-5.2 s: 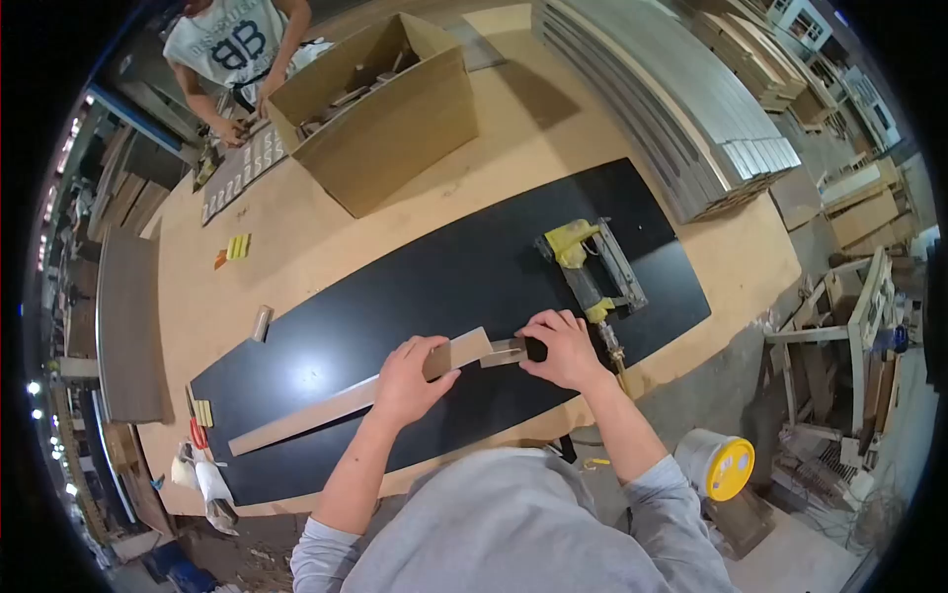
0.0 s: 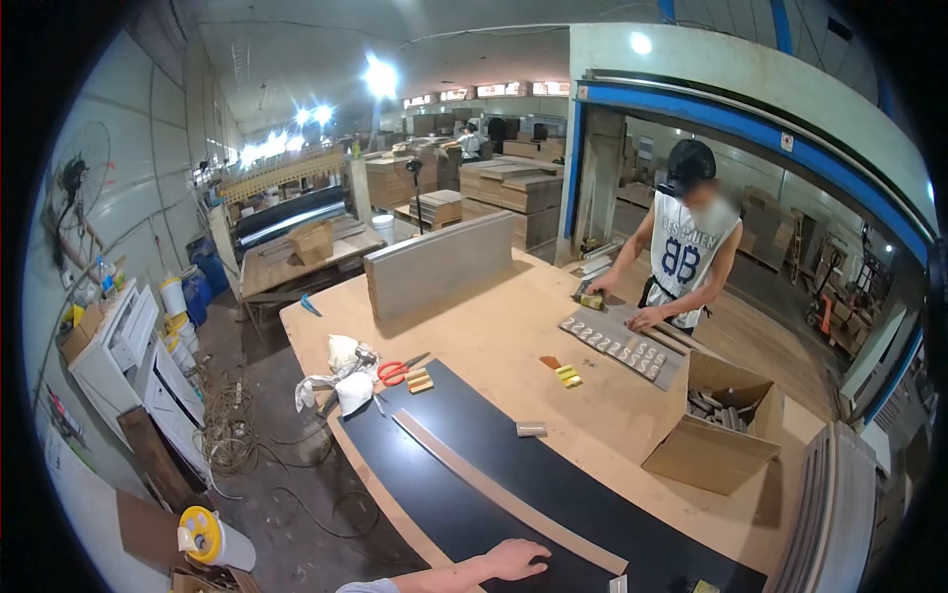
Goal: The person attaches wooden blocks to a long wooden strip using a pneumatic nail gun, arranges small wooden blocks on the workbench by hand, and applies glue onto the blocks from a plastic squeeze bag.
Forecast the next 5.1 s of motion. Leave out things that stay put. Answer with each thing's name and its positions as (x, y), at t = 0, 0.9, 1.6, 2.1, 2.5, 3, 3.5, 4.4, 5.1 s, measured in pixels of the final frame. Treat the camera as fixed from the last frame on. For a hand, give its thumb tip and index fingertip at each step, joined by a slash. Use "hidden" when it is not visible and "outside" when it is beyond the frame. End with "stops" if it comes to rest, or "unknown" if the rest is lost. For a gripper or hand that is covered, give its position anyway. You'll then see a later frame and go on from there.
long wooden strip: (501, 497) hidden (546, 557) (556, 570) (558, 572) (557, 572) (536, 555) (520, 545) (519, 542)

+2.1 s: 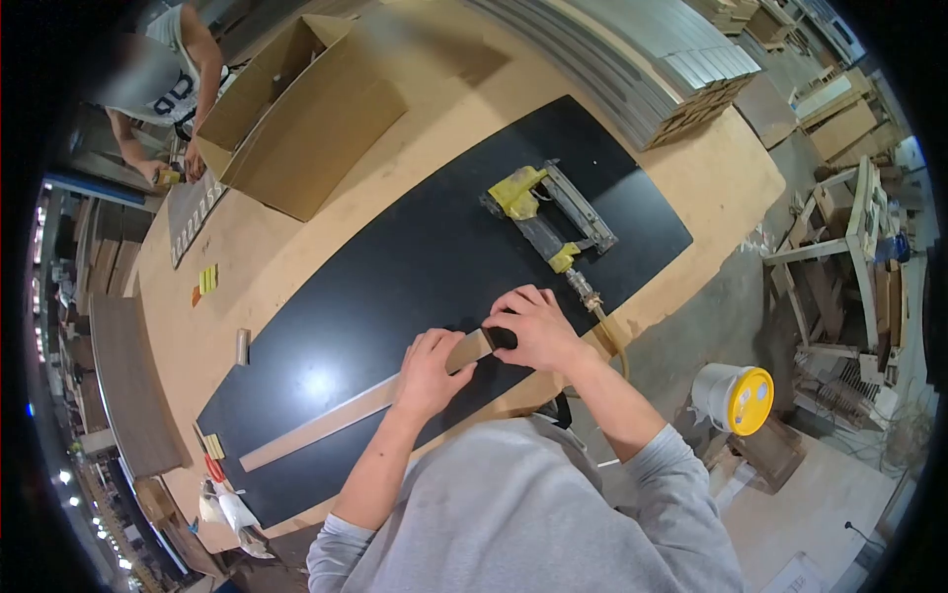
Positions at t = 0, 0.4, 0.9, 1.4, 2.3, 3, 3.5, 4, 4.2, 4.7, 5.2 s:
long wooden strip: (370, 402) (376, 398) (376, 398) (350, 415) (342, 421) (337, 423) (339, 421) (363, 407) (378, 400) (390, 393) (381, 397)
left hand: (470, 368)/(462, 336) (471, 367)/(465, 335) (472, 366)/(464, 336) (474, 370)/(463, 341) (460, 379)/(446, 353) (477, 368)/(465, 341) (477, 366)/(467, 344) (478, 364)/(470, 337) stops
right hand: (503, 353)/(491, 329) (503, 352)/(489, 327) (503, 352)/(489, 327) (498, 356)/(485, 328) (496, 358)/(483, 333) (500, 357)/(483, 331) (501, 358)/(483, 331) (501, 361)/(496, 333) (502, 355)/(496, 339) (501, 357)/(495, 339) (520, 250)/(527, 209)

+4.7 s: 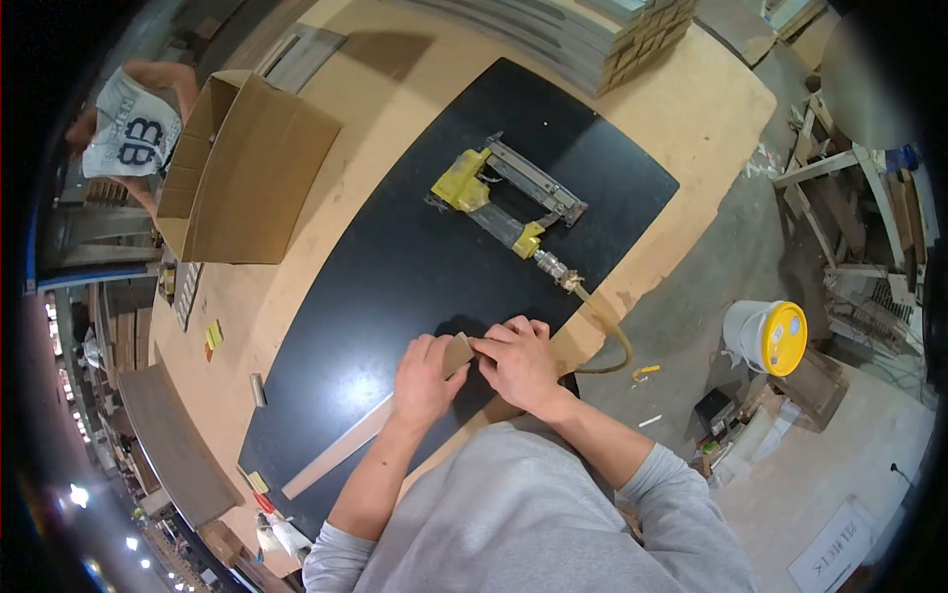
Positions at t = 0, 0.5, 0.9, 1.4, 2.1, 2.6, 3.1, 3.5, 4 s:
long wooden strip: (379, 417) (372, 421) (358, 431) stops
yellow pneumatic nail gun: (502, 194) (499, 189) (496, 202) (492, 338) (479, 345) (483, 362) (490, 355) (445, 390) (420, 392)
left hand: (462, 370)/(450, 340) (462, 369)/(447, 340) (462, 372)/(445, 342) (461, 374)/(446, 348) (462, 373)/(449, 351) (460, 372)/(448, 351) (441, 388)/(421, 362) stops
right hand: (483, 360)/(472, 343) (472, 247)/(466, 203) (481, 238)/(459, 165) (470, 381)/(441, 334) (459, 388)/(432, 336) (466, 402)/(441, 348) (468, 405)/(451, 335) (442, 428)/(418, 364) (423, 424)/(400, 364)

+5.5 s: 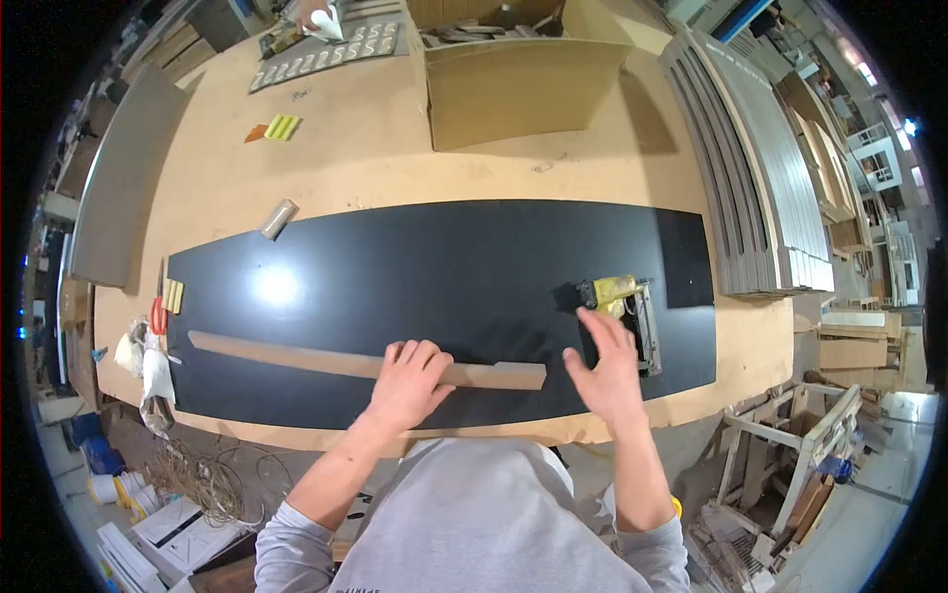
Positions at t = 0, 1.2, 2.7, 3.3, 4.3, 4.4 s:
long wooden strip: (360, 366) (237, 351) (301, 369) (301, 369) (320, 364) (322, 364)
small wooden block: (279, 219) (279, 219) (337, 349) (355, 389) (531, 341) (548, 337)
left hand: (449, 386)/(448, 364) (244, 376)/(267, 354) (315, 364)/(322, 335) (323, 379)/(342, 383) unknown
right hand: (569, 357)/(582, 312) (478, 450)/(476, 418) (350, 391)/(350, 339) (374, 413)/(359, 386) unknown

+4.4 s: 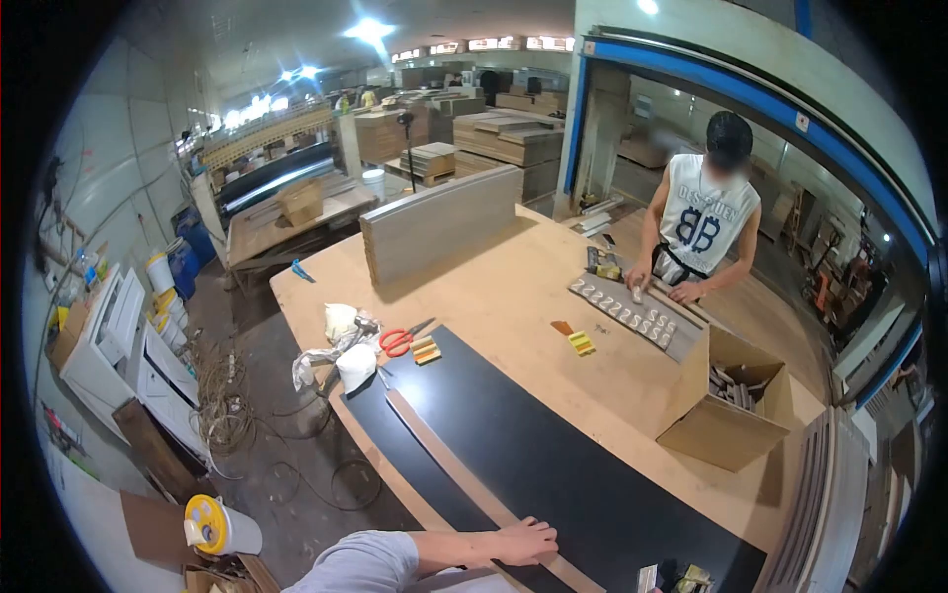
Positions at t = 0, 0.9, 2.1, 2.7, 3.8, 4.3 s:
long wooden strip: (483, 498) (512, 523) (517, 533) stops
small wooden block: (647, 578) outside outside hidden hidden hidden
left hand: (533, 564)/(552, 551) (583, 592)/(605, 578) outside/(603, 586) stops
right hand: outside/(654, 591) outside outside outside stops

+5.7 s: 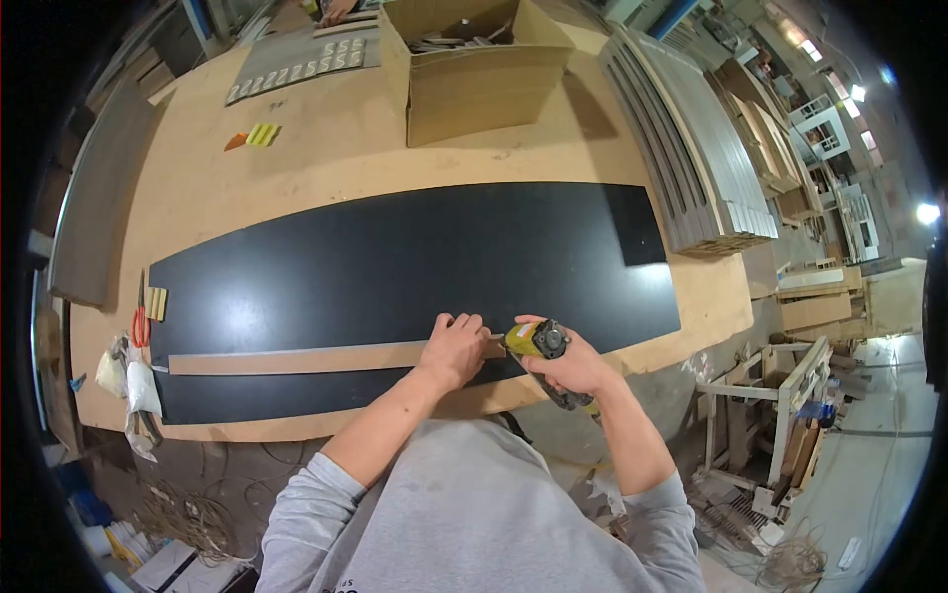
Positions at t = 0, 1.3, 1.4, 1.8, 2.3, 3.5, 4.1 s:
long wooden strip: (338, 359) (341, 358) (343, 356) (365, 356) (346, 354) (332, 355) (322, 366)
yellow pneumatic nail gun: (544, 350) (571, 336) (575, 334) (575, 332) (537, 365) (501, 365) (579, 287)
left hand: (476, 358)/(481, 342) (453, 365)/(456, 337) (452, 364)/(455, 336) (455, 360)/(456, 336) (456, 361)/(456, 337) (453, 363)/(454, 337) (390, 371)/(389, 350)
right hand: (526, 364)/(517, 323) (546, 340)/(562, 304) (548, 335)/(563, 304) (556, 335)/(570, 305) (520, 381)/(520, 338) (480, 382)/(479, 337) (522, 321)/(532, 277)

